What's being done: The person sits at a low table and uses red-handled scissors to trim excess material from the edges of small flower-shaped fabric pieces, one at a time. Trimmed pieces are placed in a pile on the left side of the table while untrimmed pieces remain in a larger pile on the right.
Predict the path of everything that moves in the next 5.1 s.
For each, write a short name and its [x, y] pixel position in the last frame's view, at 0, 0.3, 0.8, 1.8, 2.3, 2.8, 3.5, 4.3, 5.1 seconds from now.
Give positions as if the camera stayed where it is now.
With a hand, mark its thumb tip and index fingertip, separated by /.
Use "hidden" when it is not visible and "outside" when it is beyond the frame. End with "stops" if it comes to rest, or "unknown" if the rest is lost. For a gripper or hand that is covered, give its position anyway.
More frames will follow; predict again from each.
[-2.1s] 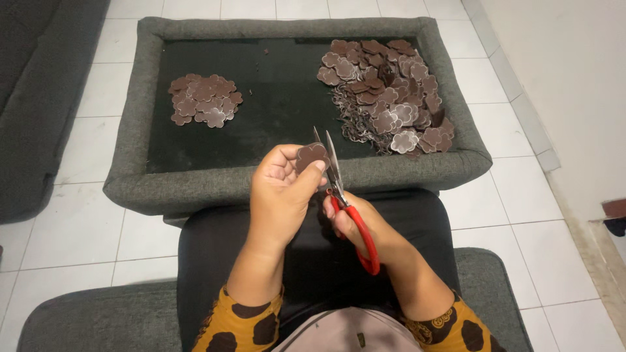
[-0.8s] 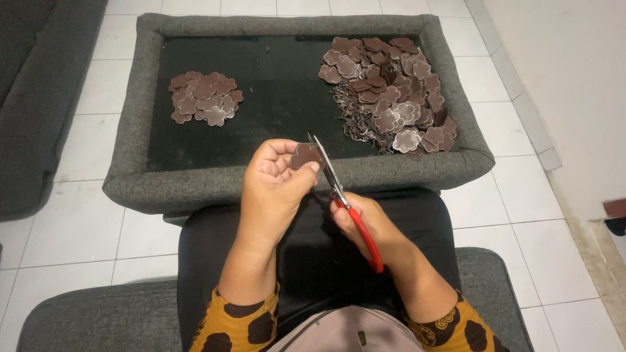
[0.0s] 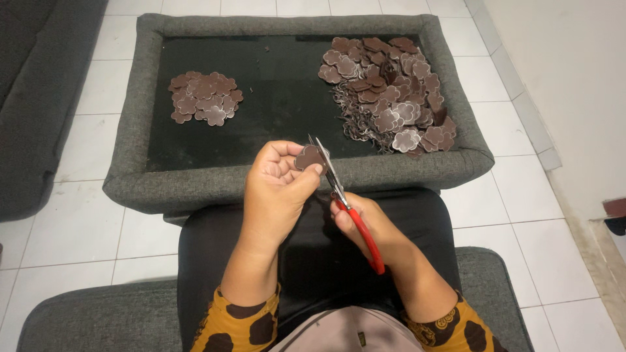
brown flower-shaped fabric piece: [310, 158] [309, 158] [313, 160] [316, 160] [315, 160] [321, 166] [322, 165] [327, 173] [324, 177]
left hand: [316, 166]/[304, 149] [314, 167]/[302, 149] [317, 169]/[301, 149] [321, 170]/[304, 151] [319, 167]/[307, 153] [325, 174]/[315, 165] [326, 173]/[318, 165] [331, 178]/[332, 172] [328, 182]/[324, 175]
right hand: [336, 216]/[339, 221] [334, 214]/[339, 222] [335, 223]/[336, 223] [340, 226]/[336, 222] [342, 221]/[337, 222] [343, 232]/[334, 221] [347, 230]/[341, 221] [350, 235]/[338, 223] [351, 238]/[340, 225]

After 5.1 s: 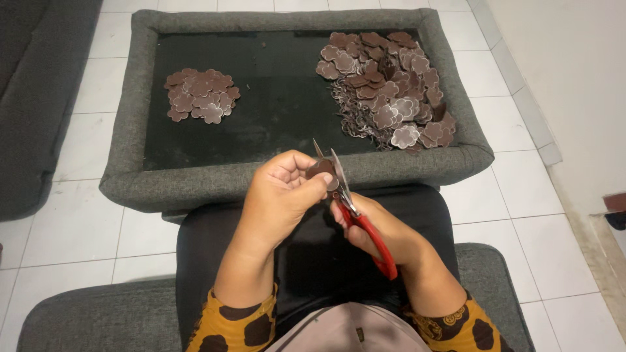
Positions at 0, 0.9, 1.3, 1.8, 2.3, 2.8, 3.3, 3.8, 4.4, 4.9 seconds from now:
red-handled scissors: [347, 203] [351, 204] [353, 203] [351, 199] [354, 198] [351, 195] [350, 187] [355, 186] [350, 196] [347, 201]
brown flower-shaped fabric piece: [323, 173] [330, 176] [330, 178] [333, 177] [334, 177] [329, 173] [324, 170] [318, 161] [315, 159] [319, 165]
left hand: [327, 178]/[322, 172] [331, 181]/[329, 179] [336, 181]/[336, 177] [336, 178]/[337, 175] [337, 173]/[332, 176] [331, 169]/[328, 168] [324, 167]/[322, 163] [323, 169]/[327, 160] [322, 167]/[328, 152] [326, 170]/[320, 160]
right hand: [350, 235]/[339, 222] [358, 230]/[332, 221] [357, 230]/[340, 223] [355, 227]/[330, 211] [352, 218]/[336, 214] [345, 209]/[342, 214] [342, 197]/[340, 206] [355, 195]/[336, 207] [353, 212]/[332, 216] [347, 222]/[331, 221]

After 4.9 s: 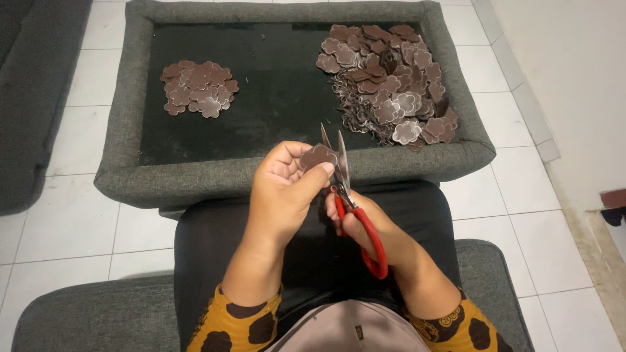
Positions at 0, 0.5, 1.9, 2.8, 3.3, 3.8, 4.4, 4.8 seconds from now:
red-handled scissors: [347, 197] [347, 194] [338, 179] [335, 170] [339, 176] [341, 179] stops
brown flower-shaped fabric piece: [319, 159] [321, 159] [309, 144] [308, 134] [311, 141] [310, 143] stops
left hand: [326, 165]/[319, 155] [327, 164]/[320, 155] [316, 151]/[312, 143] [313, 140]/[310, 131] [318, 147]/[313, 138] [317, 150]/[312, 137] stops
right hand: [347, 218]/[331, 216] [340, 214]/[334, 211] [332, 196]/[329, 202] [329, 187]/[322, 194] [336, 193]/[327, 200] [337, 194]/[336, 204] [333, 204]/[335, 205] [336, 200]/[336, 206]

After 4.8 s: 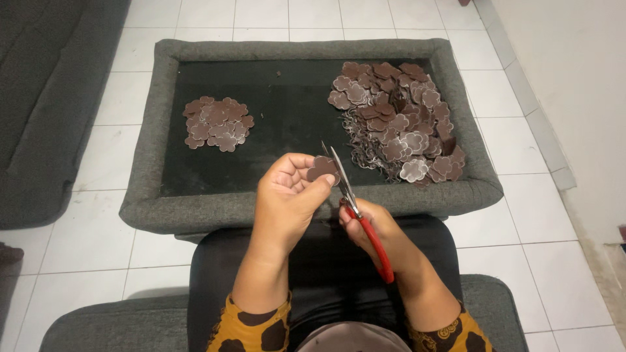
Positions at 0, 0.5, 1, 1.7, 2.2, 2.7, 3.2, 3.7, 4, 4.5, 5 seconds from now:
brown flower-shaped fabric piece: [323, 170] [322, 168] [322, 171] [322, 172] [329, 177] [334, 184] [337, 187] [344, 188] [341, 185] [334, 184] [326, 176]
left hand: [329, 178]/[322, 164] [324, 174]/[315, 157] [326, 178]/[311, 157] [321, 178]/[308, 158] [331, 183]/[318, 164] [338, 186]/[335, 184] [339, 188]/[340, 185] [342, 187]/[340, 190] [341, 184]/[337, 186] [334, 183]/[333, 182] [327, 176]/[328, 173]
right hand: [346, 224]/[347, 228] [343, 224]/[348, 228] [343, 229]/[348, 230] [341, 229]/[348, 233] [344, 237]/[345, 231] [350, 240]/[339, 230] [353, 234]/[336, 224] [355, 229]/[340, 224] [355, 224]/[344, 225] [350, 223]/[349, 228] [344, 208]/[346, 215]

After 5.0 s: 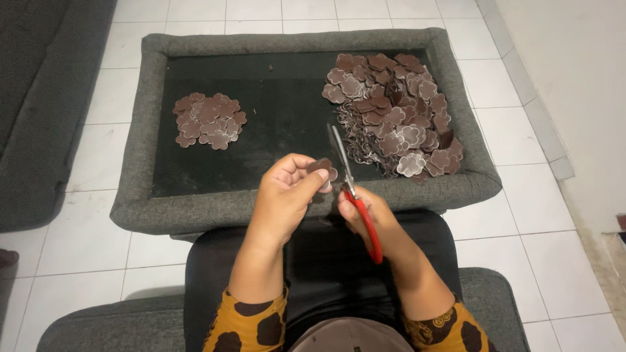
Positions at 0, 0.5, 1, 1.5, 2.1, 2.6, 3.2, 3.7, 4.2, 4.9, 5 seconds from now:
red-handled scissors: [352, 192] [356, 164] [362, 163] [376, 166] [377, 172] [374, 177] [373, 177] [373, 162] [359, 109] [362, 74] [360, 88]
brown flower-shaped fabric piece: [322, 172] [327, 169] [330, 171] [346, 173] [347, 179] [345, 184] [344, 186] [342, 170] [328, 115] [317, 90] [314, 93]
left hand: [323, 172]/[324, 169] [324, 174]/[330, 167] [344, 175]/[336, 154] [371, 183]/[356, 172] [375, 181]/[358, 176] [374, 181]/[357, 177] [369, 181]/[356, 178] [383, 173]/[373, 163] [324, 123]/[323, 119] [313, 89]/[312, 88] [309, 92]/[306, 90]
right hand: [341, 204]/[343, 211] [335, 177]/[335, 178] [341, 175]/[342, 182] [353, 177]/[355, 180] [356, 184]/[356, 185] [352, 189]/[352, 187] [351, 191]/[352, 189] [350, 176]/[350, 179] [336, 121]/[336, 129] [336, 91]/[335, 96] [335, 105]/[333, 112]

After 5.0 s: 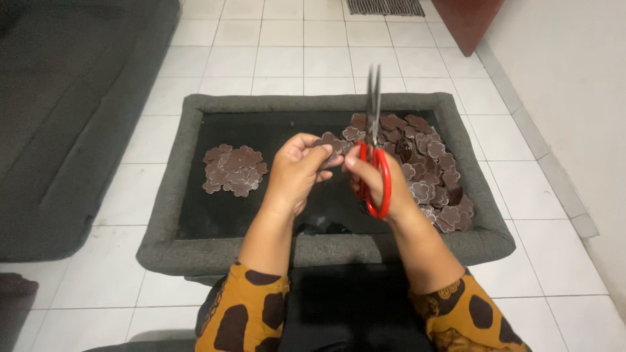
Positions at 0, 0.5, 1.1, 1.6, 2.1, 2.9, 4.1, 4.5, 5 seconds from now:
red-handled scissors: [374, 145] [338, 196] [338, 203] [340, 205] [339, 204] [343, 206] [345, 208] stops
brown flower-shaped fabric piece: [332, 148] [312, 166] [314, 172] [317, 172] [319, 172] [311, 174] stops
left hand: [327, 147]/[324, 145] [315, 167]/[310, 167] [317, 177]/[310, 181] [320, 177]/[313, 179] [322, 177]/[315, 179] [314, 178]/[311, 173] [324, 179]/[319, 173] [321, 179]/[314, 172] [317, 178]/[308, 171]
right hand: [350, 159]/[349, 164] [330, 210]/[321, 212] [338, 221]/[323, 220] [332, 222]/[325, 222] [336, 218]/[332, 227] [337, 222]/[337, 230] [339, 223]/[342, 231] [340, 225]/[343, 235] [340, 226]/[348, 237]

